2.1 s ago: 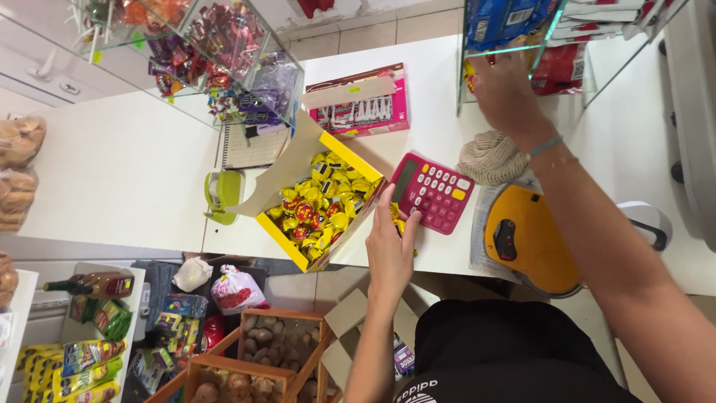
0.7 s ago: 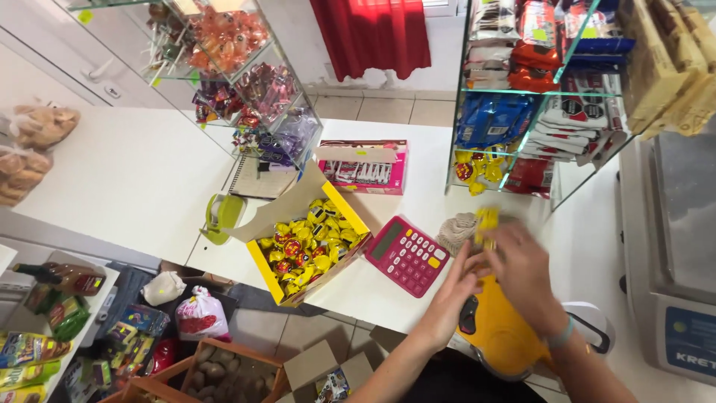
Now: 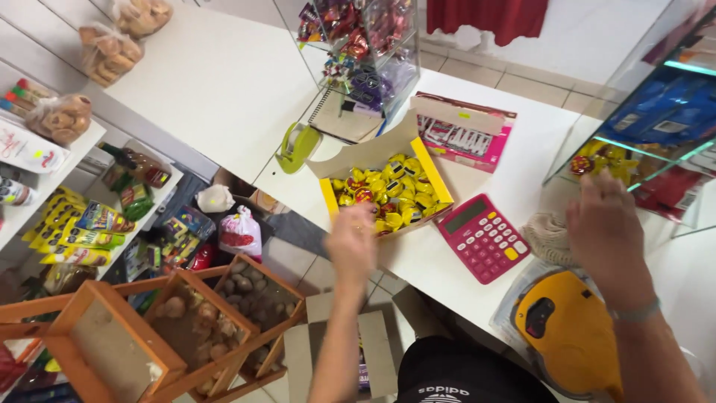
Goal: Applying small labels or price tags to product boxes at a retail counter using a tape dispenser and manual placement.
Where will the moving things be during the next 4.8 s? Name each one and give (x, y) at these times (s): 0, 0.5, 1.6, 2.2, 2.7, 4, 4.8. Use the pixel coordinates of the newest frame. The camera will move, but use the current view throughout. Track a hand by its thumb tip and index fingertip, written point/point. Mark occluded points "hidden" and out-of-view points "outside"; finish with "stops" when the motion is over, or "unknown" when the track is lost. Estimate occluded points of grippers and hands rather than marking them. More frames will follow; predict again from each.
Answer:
handful of yellow wrapped candies: hidden hidden (403, 225) (394, 247) (404, 268) hidden hidden
yellow wrapped candy: hidden hidden hidden hidden hidden (490, 303) (466, 277)
left hand: (363, 215)/(371, 216) (416, 191)/(420, 163) (425, 216)/(397, 206) (403, 240)/(391, 232) (412, 264)/(402, 251) (494, 282)/(504, 272) (474, 288)/(460, 261)
right hand: (575, 202)/(586, 177) (520, 286)/(520, 259) (470, 279)/(482, 228) (597, 229)/(600, 221) (607, 159)/(603, 152) (583, 268)/(583, 274) (591, 202)/(595, 175)

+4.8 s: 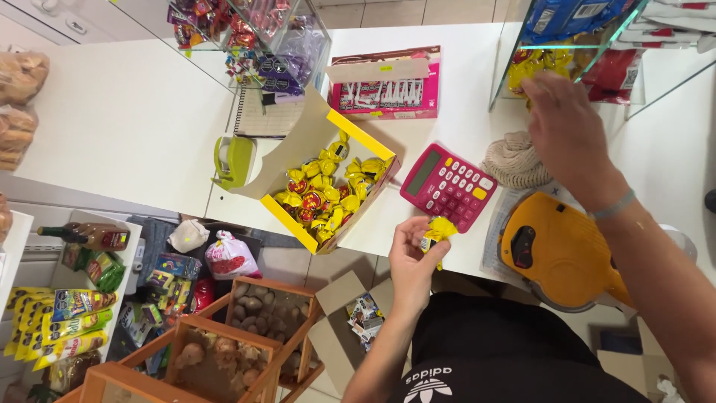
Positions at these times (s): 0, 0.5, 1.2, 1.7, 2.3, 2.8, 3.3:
yellow wrapped candy: (437, 234) (491, 213) hidden hidden hidden hidden hidden
yellow wrapped candy: hidden hidden hidden hidden (364, 185) (460, 187) (524, 87)
left hand: (448, 243)/(426, 220) (484, 208)/(481, 200) (424, 243)/(431, 237) (330, 235)/(334, 220) (365, 192)/(361, 183) (436, 198)/(437, 192) (474, 233)/(487, 217)
right hand: (533, 113)/(527, 84) (485, 237)/(505, 209) (524, 93)/(537, 48) (528, 92)/(529, 56) (454, 208)/(451, 195) (444, 227)/(456, 213) (526, 89)/(532, 83)

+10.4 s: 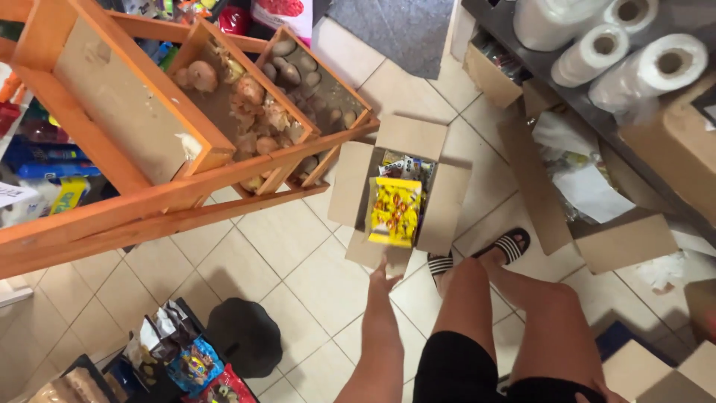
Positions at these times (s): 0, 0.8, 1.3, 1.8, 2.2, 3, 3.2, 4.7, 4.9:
left hand: (408, 275)/(389, 254) (393, 310)/(393, 304) (418, 223)/(416, 213) (449, 143)/(448, 133) outside outside outside outside outside
right hand: (570, 382)/(584, 365) (714, 262)/(706, 230) outside unknown

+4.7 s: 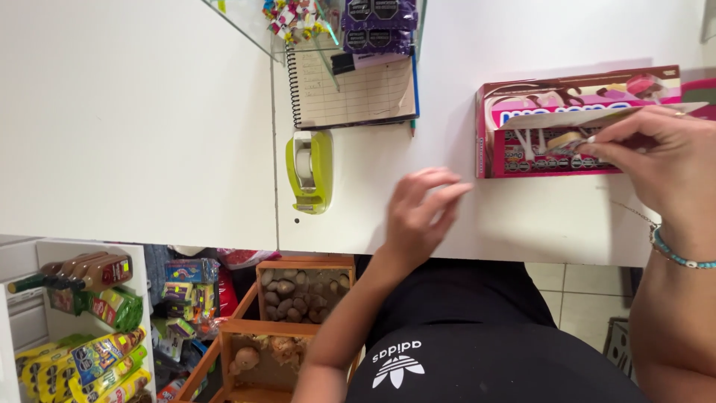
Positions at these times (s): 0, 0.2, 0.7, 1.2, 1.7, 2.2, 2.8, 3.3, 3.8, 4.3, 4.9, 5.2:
small pink Ducrem tub: (568, 142) (585, 134) (421, 188) (422, 186) (422, 186) (422, 186) (422, 186) (424, 189) (422, 188) stops
piece of clear tape: hidden hidden hidden hidden hidden (324, 208) (397, 219) (459, 202) hidden hidden (430, 200) (430, 201)
left hand: (455, 194)/(466, 186) (371, 224)/(374, 217) (319, 218)/(296, 193) (314, 211)/(298, 199) (310, 211)/(300, 200) (311, 216)/(304, 212) (350, 239)/(358, 227) (422, 201)/(420, 186) (415, 202)/(419, 201) (422, 201)/(418, 186) (424, 205)/(425, 206) (426, 206)/(425, 195)
right hand: (581, 144)/(597, 135) (599, 140)/(619, 139) (422, 179)/(425, 171) (309, 197)/(308, 202) (317, 214)/(313, 222) (320, 211)/(319, 216) (404, 220)/(394, 221) (466, 206)/(463, 200) (435, 205)/(444, 181) (437, 190)/(438, 167) (454, 225)/(435, 200) (456, 221)/(437, 201)

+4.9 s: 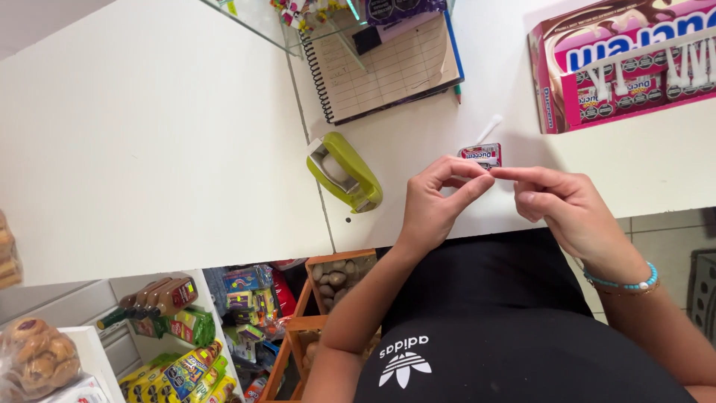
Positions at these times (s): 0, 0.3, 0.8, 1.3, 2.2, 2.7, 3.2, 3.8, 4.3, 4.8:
small pink Ducrem tub: (481, 157) (481, 157) (481, 157) (481, 157) (482, 158) (477, 161) (479, 164) (479, 163) (472, 166) (442, 139)
piece of clear tape: (492, 171) (493, 174) (500, 167) (499, 182) (503, 162) hidden hidden hidden hidden hidden
left hand: (489, 179)/(489, 180) (493, 180)/(490, 169) (498, 172)/(497, 162) (488, 185)/(484, 194) (481, 178)/(475, 136) (486, 178)/(460, 107) (478, 160)/(471, 113) (476, 160)/(470, 120) (464, 163)/(476, 134) (452, 159)/(443, 122)
right hand: (523, 193)/(495, 170) (526, 189)/(498, 170) (533, 182)/(502, 162) (532, 164)/(524, 134) (516, 161)/(512, 156) (485, 163)/(493, 165) (479, 160)/(491, 152) (483, 159)/(489, 158) (473, 155)/(479, 157) (604, 137)/(603, 124)

